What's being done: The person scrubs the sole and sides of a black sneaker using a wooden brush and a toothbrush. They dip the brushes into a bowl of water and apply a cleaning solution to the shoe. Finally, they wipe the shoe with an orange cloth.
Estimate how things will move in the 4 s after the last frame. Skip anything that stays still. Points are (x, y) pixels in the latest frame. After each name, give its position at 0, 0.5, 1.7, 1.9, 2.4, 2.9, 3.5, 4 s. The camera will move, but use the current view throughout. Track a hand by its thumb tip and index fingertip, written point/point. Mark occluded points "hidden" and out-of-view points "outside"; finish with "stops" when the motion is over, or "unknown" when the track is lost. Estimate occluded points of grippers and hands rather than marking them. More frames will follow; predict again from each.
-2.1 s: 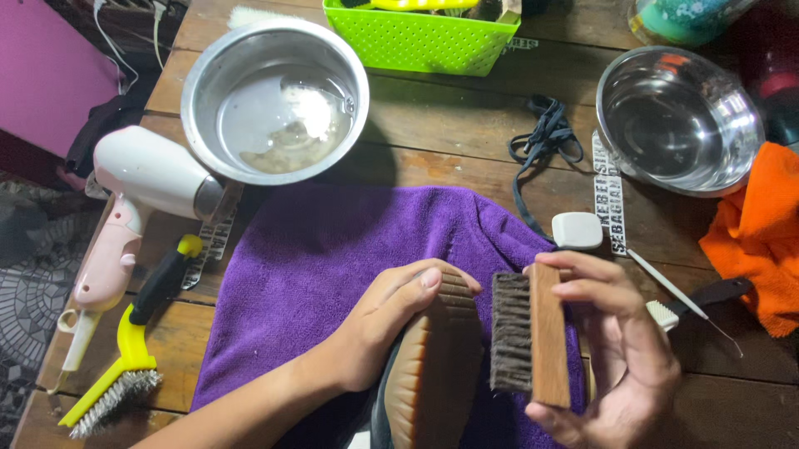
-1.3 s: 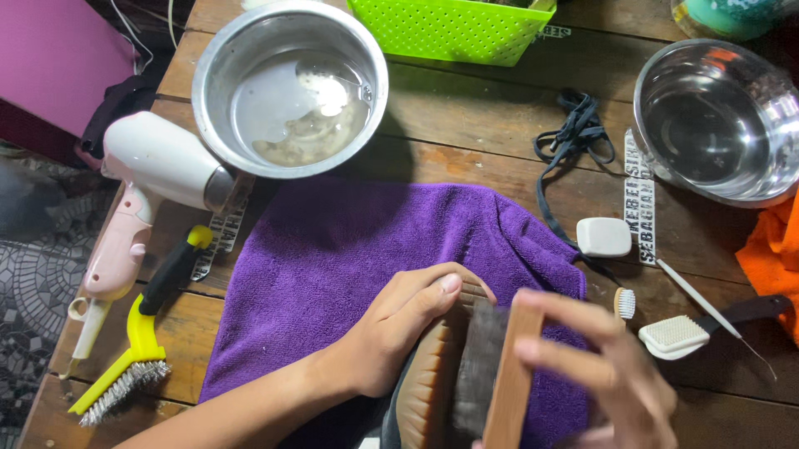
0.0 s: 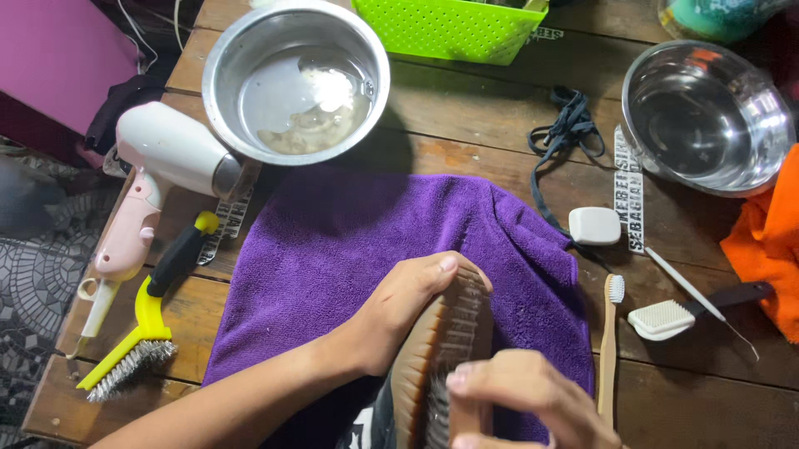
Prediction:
black sneaker with gum sole: (424, 368) (420, 383) (420, 384) (414, 376) (420, 379) (424, 374) (422, 403) (425, 388)
wooden block scrub brush: (464, 412) (492, 347) (498, 386) (463, 414) (503, 368) (457, 447) (505, 346) (469, 418)
left hand: (452, 260)/(487, 296) (459, 265)/(493, 306) (450, 265)/(492, 308) (444, 268)/(493, 305) (436, 261)/(474, 220) (441, 260)/(463, 202) (461, 273)/(489, 240) (455, 278)/(485, 240)
right hand: (455, 439)/(462, 384) (468, 411)/(514, 309) outside/(517, 365) outside/(472, 419) (476, 427)/(523, 340) outside/(466, 435) (487, 415)/(522, 307) (451, 439)/(472, 381)

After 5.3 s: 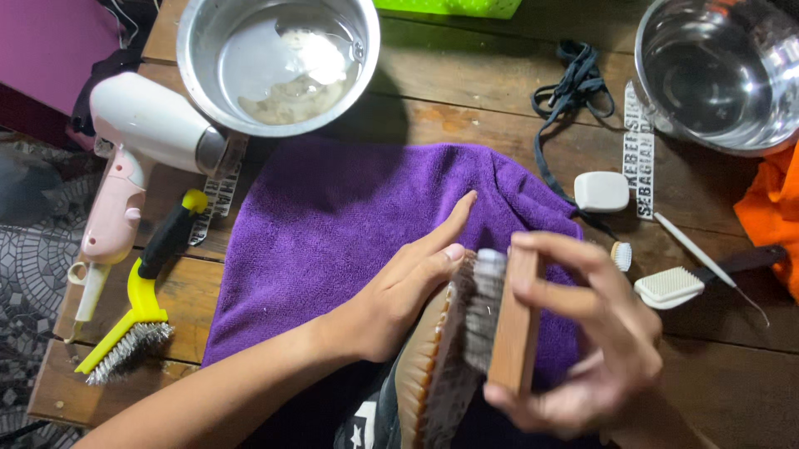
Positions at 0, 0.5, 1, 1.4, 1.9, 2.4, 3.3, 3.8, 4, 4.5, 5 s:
black sneaker with gum sole: (418, 377) (423, 367) (414, 372) (418, 375) (427, 365) (416, 362) (404, 382) (400, 377) (393, 393) (382, 385) (393, 408)
wooden block scrub brush: (506, 319) (468, 399) (472, 353) (499, 304) (492, 371) (483, 384) (461, 403) (443, 422) (448, 448) (441, 406) (481, 351)
left hand: (455, 247)/(471, 196) (450, 250)/(482, 198) (445, 260)/(478, 209) (454, 265)/(475, 200) (452, 259)/(466, 189) (436, 254)/(451, 184) (430, 239)/(459, 171) (432, 238)/(454, 176) (433, 238)/(460, 175) (428, 261)/(473, 217) (443, 261)/(477, 204)
right hand: (484, 388)/(522, 286) (454, 432)/(470, 369) (541, 375)/(484, 330) (482, 378)/(513, 263) (514, 422)/(479, 375) (482, 404)/(510, 339) (468, 407)/(459, 396) outside/(465, 394) outside/(460, 409) (460, 409)/(476, 338) (451, 420)/(505, 327)

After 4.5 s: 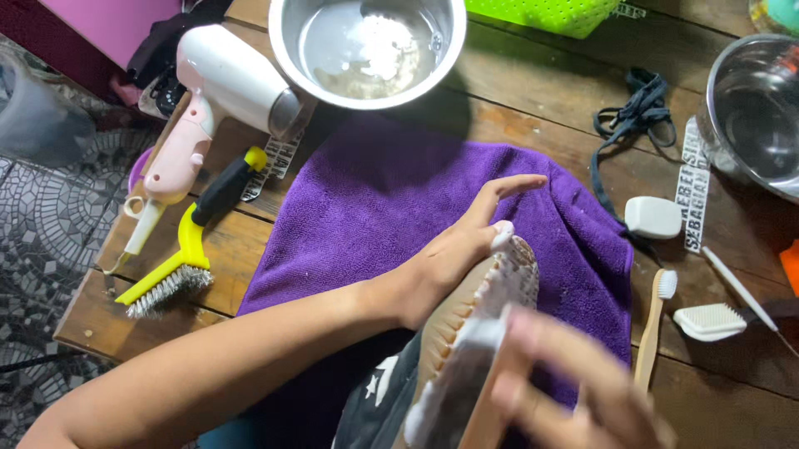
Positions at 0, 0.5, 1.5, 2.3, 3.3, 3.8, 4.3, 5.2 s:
black sneaker with gum sole: (432, 355) (438, 381) (460, 357) (464, 375) (444, 395) (426, 361) (424, 355) (428, 360)
wooden block scrub brush: (484, 387) (535, 339) (527, 371) (567, 300) (551, 318) (479, 423) (469, 445) outside
left hand: (502, 240)/(545, 209) (515, 243)/(546, 198) (506, 237)/(549, 191) (522, 245)/(558, 199) (571, 269)/(527, 206) (519, 213)/(535, 195) (512, 218)/(537, 237) (493, 217)/(532, 244)
right hand: (500, 394)/(532, 325) (492, 402)/(567, 318) (508, 441)/(541, 354) (524, 352)/(590, 280) (505, 357)/(573, 283) outside/(525, 389) unknown

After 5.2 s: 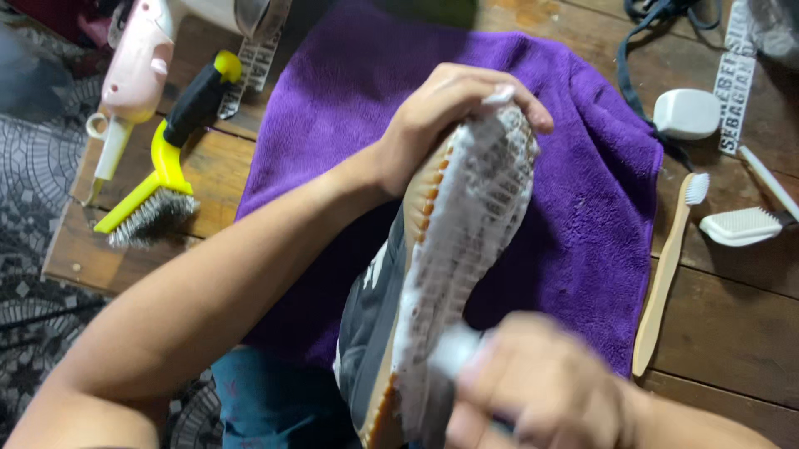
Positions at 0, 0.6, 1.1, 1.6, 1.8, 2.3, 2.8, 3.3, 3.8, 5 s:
black sneaker with gum sole: (427, 268) (421, 258) (418, 269) (424, 265) (421, 271) (463, 212) (483, 172) (468, 188) (468, 200) (429, 228)
wooden block scrub brush: (456, 387) (442, 402) (468, 348) (478, 329) (482, 321) (538, 206) (522, 225) (522, 218) (554, 160) (527, 211)
left hand: (498, 92)/(544, 132) (492, 83)/(541, 121) (498, 90)/(539, 136) (503, 85)/(542, 130) (509, 89)/(545, 126) (521, 79)/(562, 113) (535, 68)/(562, 112) (530, 69)/(556, 107) (538, 71)/(562, 108) (524, 79)/(537, 120)
right hand: (462, 378)/(489, 354) (454, 397)/(462, 380) (450, 372)/(503, 321) unknown

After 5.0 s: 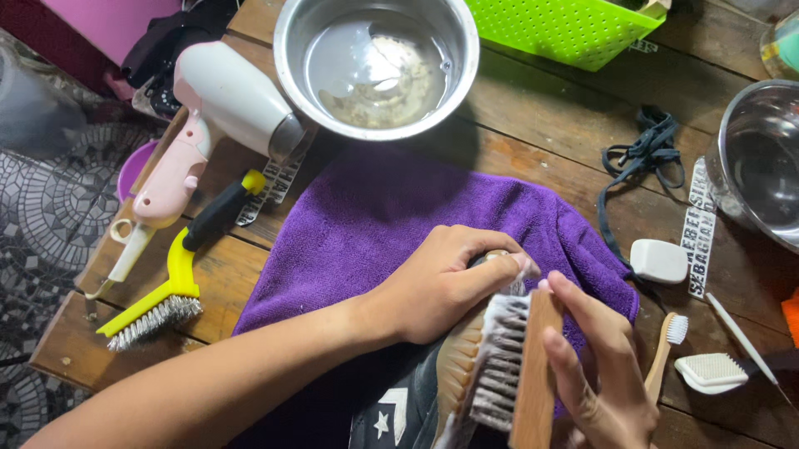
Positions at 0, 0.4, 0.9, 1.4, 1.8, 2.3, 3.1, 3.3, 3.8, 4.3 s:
black sneaker with gum sole: (431, 380) (437, 385) (434, 380) (437, 383) (440, 387) (443, 371) (457, 374) (447, 378) (450, 383) (441, 383)
wooden block scrub brush: (522, 368) (512, 390) (530, 366) (521, 410) (540, 364) (519, 398) (521, 392) (538, 354) (502, 419) (540, 346)
right hand: (552, 373)/(549, 324) (522, 392)/(527, 364) (529, 442)/(523, 337) outside/(529, 368) (515, 444)/(537, 358) outside/(520, 367) (500, 421)/(520, 359) outside/(533, 349) (513, 437)/(483, 417) (500, 403)/(529, 342)

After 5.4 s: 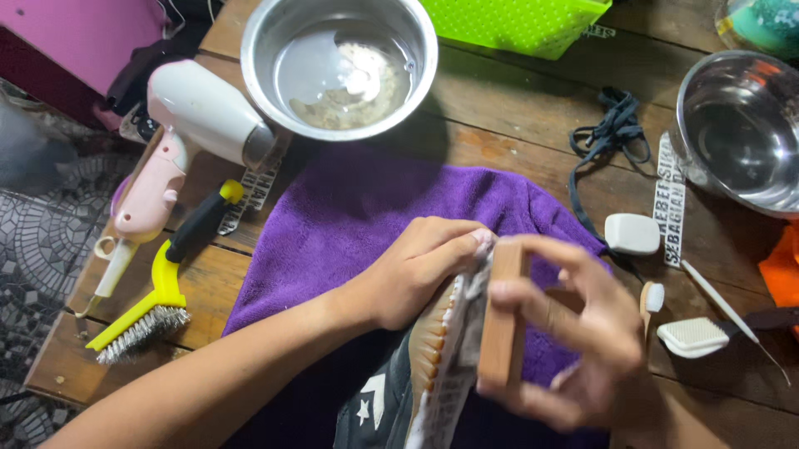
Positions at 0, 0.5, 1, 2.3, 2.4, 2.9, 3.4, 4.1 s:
black sneaker with gum sole: (409, 368) (409, 405) (395, 432) (410, 387) (409, 381) (417, 360) (433, 342) (428, 340)
wooden block scrub brush: (497, 314) (517, 313) (471, 441) (426, 96) (385, 58) (305, 62) (316, 72) (315, 64)
left hand: (487, 234)/(492, 268) (496, 249)/(455, 271) (480, 255)/(504, 278) (479, 246)/(494, 273) (480, 245)/(482, 280) (472, 248)/(481, 276) (473, 253)/(476, 279) (478, 254)/(445, 289)
right hand: (481, 385)/(496, 296) (499, 370)/(518, 281) outside/(468, 411) (416, 143)/(435, 37) (364, 92)/(399, 9) (265, 92)/(346, 78) (282, 95)/(351, 78) (287, 93)/(354, 66)

